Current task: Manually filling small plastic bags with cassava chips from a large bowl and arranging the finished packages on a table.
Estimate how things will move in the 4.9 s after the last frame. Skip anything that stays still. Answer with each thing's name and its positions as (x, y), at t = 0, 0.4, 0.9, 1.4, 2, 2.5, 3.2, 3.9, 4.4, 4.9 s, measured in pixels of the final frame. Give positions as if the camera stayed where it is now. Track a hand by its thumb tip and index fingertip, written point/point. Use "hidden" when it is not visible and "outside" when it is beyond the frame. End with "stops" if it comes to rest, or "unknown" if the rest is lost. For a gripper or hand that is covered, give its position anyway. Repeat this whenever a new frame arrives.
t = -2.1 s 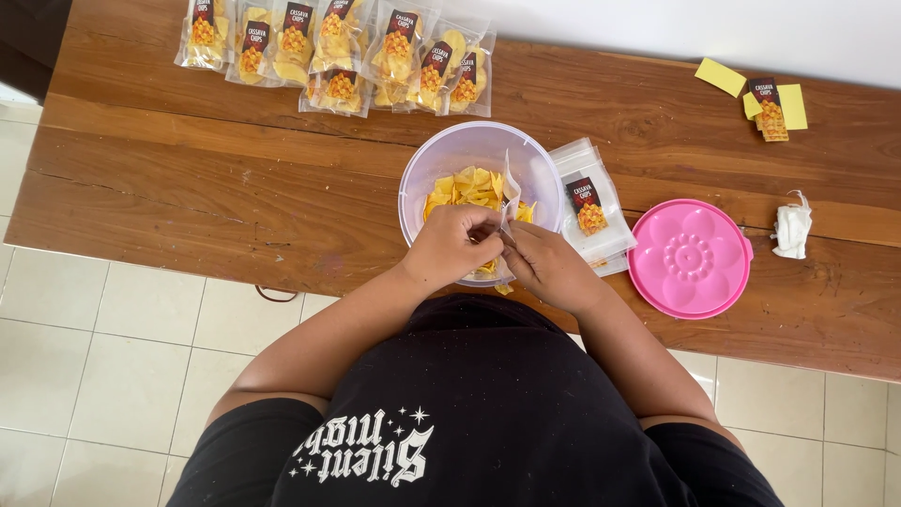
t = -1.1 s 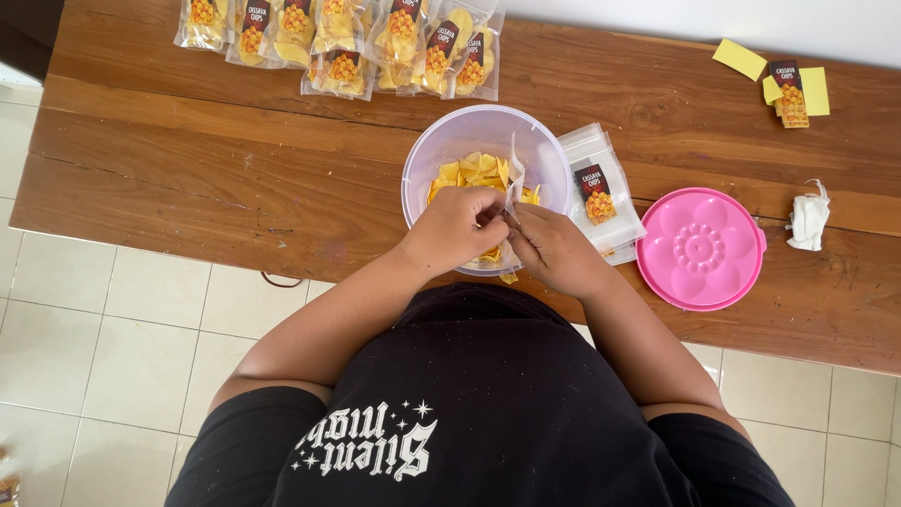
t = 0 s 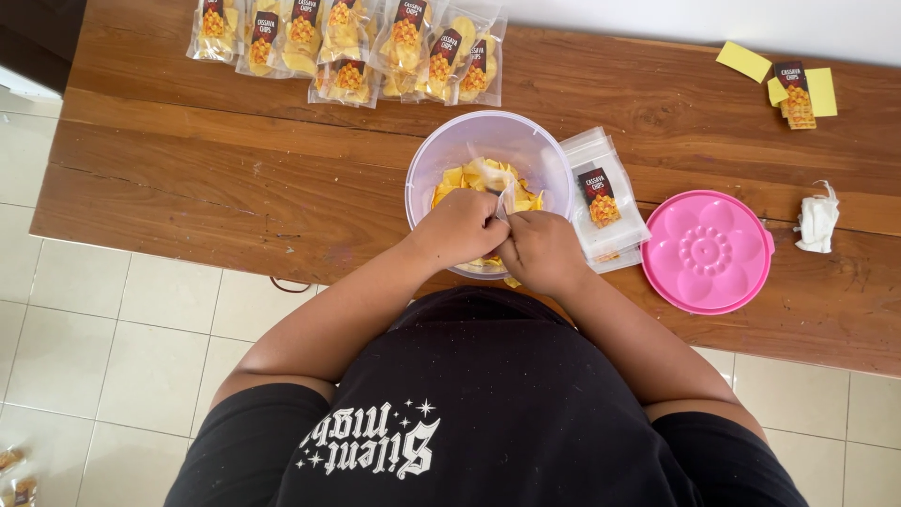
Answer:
clear plastic zip bag: (501, 194) (497, 201) (495, 194) (493, 197) (530, 188) (534, 204) (518, 224) (488, 225) (497, 216) (495, 219)
left hand: (499, 221)/(494, 230) (503, 224)/(504, 232) (512, 236)/(476, 194) (510, 238)/(511, 161) (552, 206)/(539, 149) (485, 219)/(481, 198) (498, 276)/(520, 223) (493, 273)/(538, 187) (496, 250)/(524, 192) (496, 249)/(528, 192)
right hand: (509, 233)/(516, 245) (514, 227)/(520, 246) (528, 213)/(532, 237) (527, 208)/(530, 234) (526, 225)/(539, 239) (545, 234)/(543, 233) (515, 264)/(525, 255) (509, 240)/(501, 235) (368, 303)/(419, 310) (341, 347)/(383, 361)

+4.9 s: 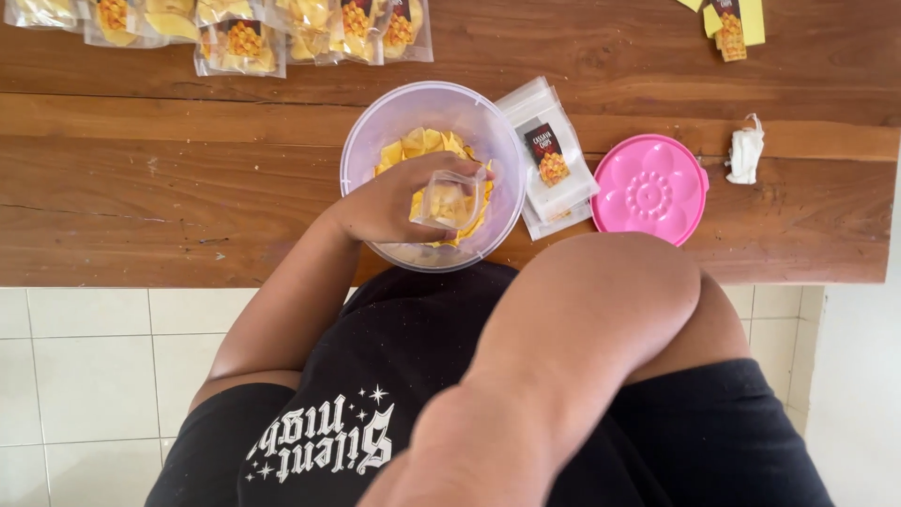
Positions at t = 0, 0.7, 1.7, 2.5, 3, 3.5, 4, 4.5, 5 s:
clear plastic zip bag: (449, 201) (418, 147) (425, 165) (429, 169) (432, 173) (430, 164) (430, 165) (430, 164) (432, 172)
left hand: (454, 234)/(481, 168) (440, 182)/(414, 107) (447, 202)/(427, 121) (439, 204)/(431, 125) (442, 203)/(435, 125) (441, 190)/(429, 121) (441, 193)/(429, 119) (440, 195)/(428, 120) (450, 203)/(423, 125)
right hand: (311, 415)/(361, 415) (461, 219)/(468, 174) (458, 214)/(459, 205) (472, 150)/(499, 152) (430, 179)/(436, 182) (455, 198)/(457, 179) (464, 207)/(470, 198) (454, 174)/(467, 129) (492, 163)/(486, 164)

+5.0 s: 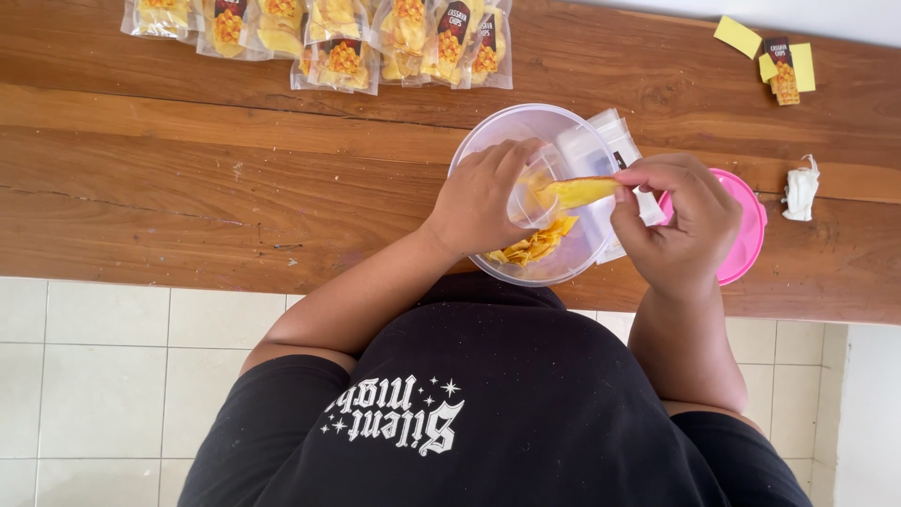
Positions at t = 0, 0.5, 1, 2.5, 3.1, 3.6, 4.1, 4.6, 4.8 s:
clear plastic zip bag: (538, 190) (539, 211) (525, 221) (535, 189) (529, 170) (523, 162) stops
oval yellow cassava chip: hidden hidden hidden hidden hidden hidden hidden (547, 231) (567, 235)
left hand: (549, 221)/(538, 145) (534, 239)/(560, 171) (523, 231)/(551, 190) (553, 235)/(545, 144) (542, 200)/(537, 114) (520, 191)/(528, 109) (520, 188)/(519, 103) (526, 196)/(523, 109) (537, 200)/(525, 107)
right hand: (625, 179)/(622, 179) (558, 197)/(554, 210) (526, 213)/(531, 207) (592, 185)/(596, 186) (545, 219)/(548, 204) (529, 221)/(527, 202) (536, 242)/(528, 219) (556, 267)/(540, 239) (550, 217)/(537, 202)

